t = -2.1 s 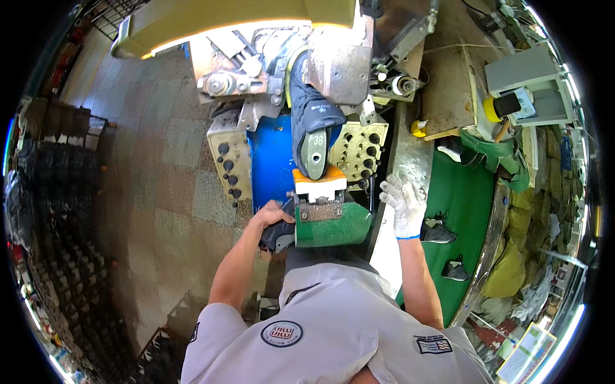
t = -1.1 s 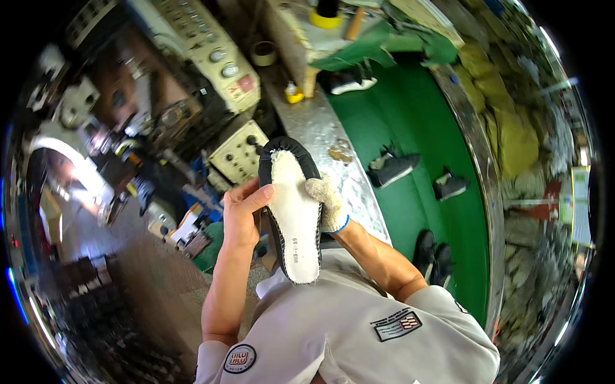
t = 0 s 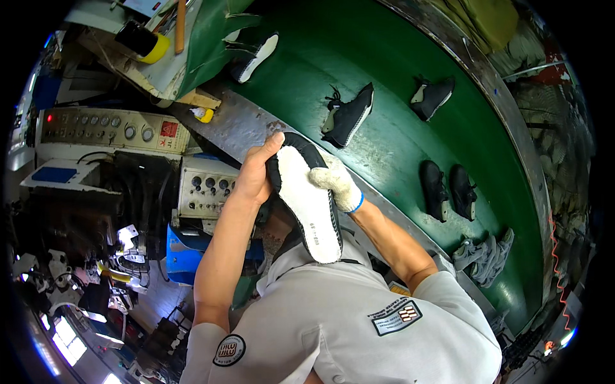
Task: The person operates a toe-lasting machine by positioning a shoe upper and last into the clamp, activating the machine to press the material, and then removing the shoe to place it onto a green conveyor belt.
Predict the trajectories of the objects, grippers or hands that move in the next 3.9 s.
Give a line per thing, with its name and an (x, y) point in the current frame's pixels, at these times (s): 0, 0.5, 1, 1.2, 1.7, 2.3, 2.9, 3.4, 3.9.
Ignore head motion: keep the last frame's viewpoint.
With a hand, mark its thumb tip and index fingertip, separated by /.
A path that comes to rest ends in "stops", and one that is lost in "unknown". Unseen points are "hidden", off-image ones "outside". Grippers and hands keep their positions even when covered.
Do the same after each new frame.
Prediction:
black shoe on a last: (307, 197) (328, 188) (352, 178) (370, 168) (398, 142) (399, 153) stops
black shoe on a last: (348, 115) (348, 115) (348, 115) (348, 115) (348, 115) (300, 124) (165, 249) (162, 286) (156, 279)
left hand: (276, 134)/(294, 141) (298, 136)/(309, 144) (329, 128)/(337, 136) (329, 121)/(339, 135) (286, 178)/(290, 186) (264, 180)/(265, 182) (167, 269)/(183, 280) (143, 302)/(147, 294) (151, 278)/(151, 275)
right hand: (313, 173)/(293, 147) (329, 165)/(310, 148) (352, 155)/(337, 142) (367, 144)/(360, 129) (381, 135)/(397, 124) (316, 149)/(333, 113) (209, 247)/(178, 213) (177, 291)/(170, 266) (156, 261)/(157, 260)

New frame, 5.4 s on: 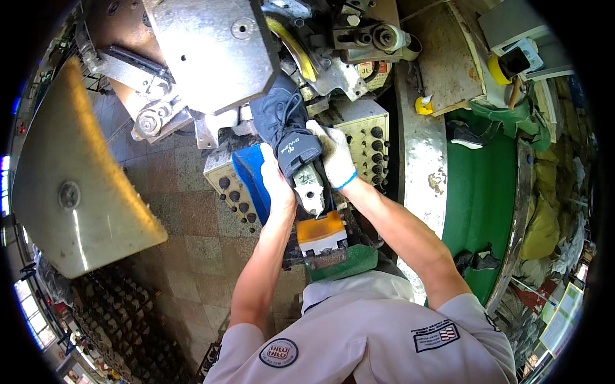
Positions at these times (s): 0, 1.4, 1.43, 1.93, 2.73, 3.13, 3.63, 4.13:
black shoe on a last: hidden (288, 241) (284, 246) (379, 270) (457, 246) (457, 251) stops
black shoe on a last: (291, 144) (290, 164) (290, 164) (290, 164) hidden hidden hidden hidden
black shoe on a last: (485, 261) (485, 261) (485, 261) (485, 261) (485, 261) (478, 266) (499, 253) (424, 202)
left hand: (259, 148)/(289, 142) (291, 234)/(274, 222) (286, 241)/(268, 227) (345, 255)/(353, 236) (439, 233)/(432, 225) (417, 230)/(410, 224) (443, 221)/(435, 214) (410, 166)/(407, 162)
right hand: (311, 126)/(298, 129) (418, 194)/(412, 178) (417, 197)/(409, 180) (400, 233)/(370, 213) (462, 244)/(460, 249) (477, 265)/(471, 273) (494, 270)/(494, 249) (446, 205)/(426, 189)

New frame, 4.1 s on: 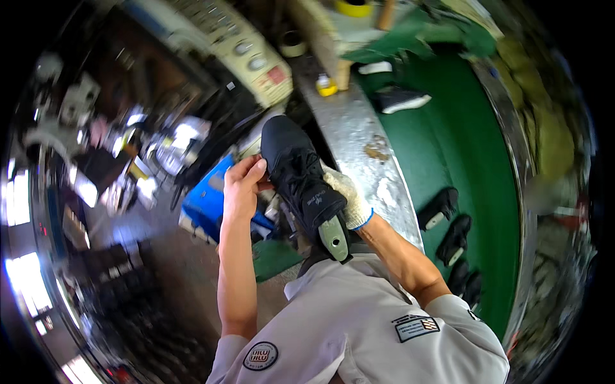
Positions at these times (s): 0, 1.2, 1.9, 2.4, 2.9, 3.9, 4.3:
black shoe on a last: hidden hidden hidden (224, 235) (246, 237) (378, 186) (443, 193)
black shoe on a last: (305, 185) (190, 188) (197, 187) (206, 186) (206, 186) hidden hidden
left hand: (265, 164)/(271, 160) (178, 199)/(191, 188) (189, 200)/(199, 187) (227, 231)/(221, 230) (251, 233)/(239, 235) (320, 196)/(322, 190) (390, 212)/(384, 205)
right hand: (329, 176)/(311, 171) (194, 172)/(195, 172) (198, 173)/(197, 179) (277, 151)/(263, 154) (322, 169)/(320, 166) (392, 202)/(380, 192) (437, 202)/(439, 204)

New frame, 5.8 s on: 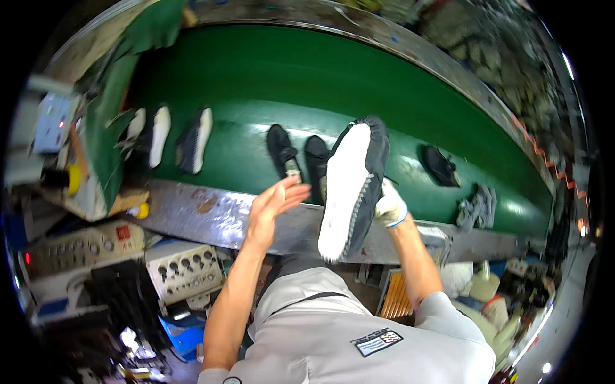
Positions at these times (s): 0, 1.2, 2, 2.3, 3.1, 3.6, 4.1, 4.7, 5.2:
black shoe on a last: (353, 189) (215, 296) (222, 293) (222, 291) (227, 269) (228, 264) (231, 261) (230, 267) (258, 217)
left hand: (276, 188)/(294, 181) (143, 334)/(145, 296) (155, 323)/(148, 291) (158, 319)/(148, 295) (131, 308)/(149, 278) (138, 300)/(145, 273) (140, 274)/(156, 257) (161, 280)/(166, 258) (161, 238)/(187, 219)
right hand: (368, 208)/(351, 181) (210, 310)/(199, 296) (217, 304)/(203, 289) (220, 306)/(207, 291) (229, 274)/(217, 275) (233, 272)/(220, 275) (229, 270)/(218, 275) (225, 261)/(213, 267) (275, 214)/(264, 216)

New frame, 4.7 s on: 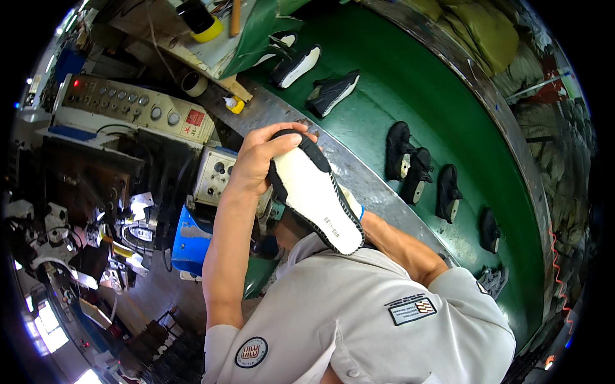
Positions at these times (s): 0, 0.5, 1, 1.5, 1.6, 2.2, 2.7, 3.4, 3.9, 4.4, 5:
black shoe on a last: (314, 191) (355, 168) (449, 173) (447, 180) stops
gray shoe with white insole: hidden (450, 276) (450, 276) (450, 276) (450, 276) (450, 276) (435, 277) (422, 262) (485, 280) (485, 280) hidden
black shoe on a last: (333, 93) (333, 93) (333, 93) (333, 93) (333, 93) (333, 93) (333, 93) (333, 93) (333, 93) (333, 93) (329, 115)
left hand: (298, 139)/(306, 129) (305, 115)/(326, 121) (300, 161)/(304, 168) (278, 194)/(282, 205) (271, 202)/(275, 217) (286, 193)/(289, 203) (326, 161)/(323, 170) (364, 158)/(358, 166) (347, 168)/(343, 175) (317, 193)/(318, 200) (267, 209)/(274, 211)
right hand: (320, 181)/(303, 180) (390, 165)/(378, 163) (435, 166)/(442, 168) (346, 109)/(361, 115) (335, 105)/(354, 110) (402, 143)/(408, 146) (450, 272)/(444, 288) (446, 258)/(458, 259) (491, 238)/(498, 240) (369, 113)/(382, 120) (336, 123)/(328, 117)

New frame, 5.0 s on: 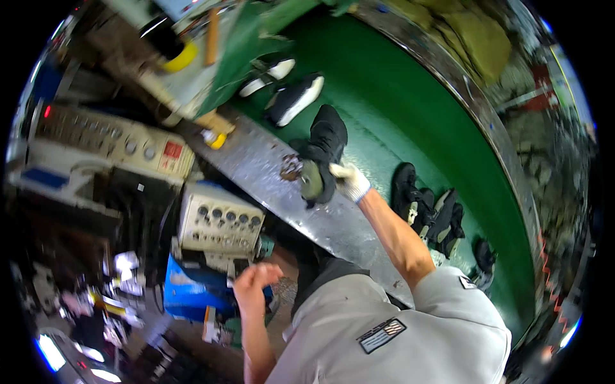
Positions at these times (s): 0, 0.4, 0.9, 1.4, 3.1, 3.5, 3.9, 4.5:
black shoe on a last: hidden hidden hidden hidden hidden hidden (236, 296) (213, 338)
black shoe on a last: (322, 156) (204, 271) (166, 308) (146, 310) (147, 319) stops
left hand: (261, 268)/(268, 268) (166, 265)/(169, 256) (147, 299)/(149, 299) (134, 308)/(131, 302) (165, 302)/(173, 290) (246, 292)/(237, 290) (240, 294)/(232, 296) (202, 350)/(206, 341)
right hand: (330, 167)/(321, 156) (206, 256)/(202, 250) (156, 299)/(153, 285) (142, 294)/(139, 284) (154, 278)/(158, 272) (241, 238)/(245, 225) (230, 242)/(233, 228) (192, 323)/(190, 315)

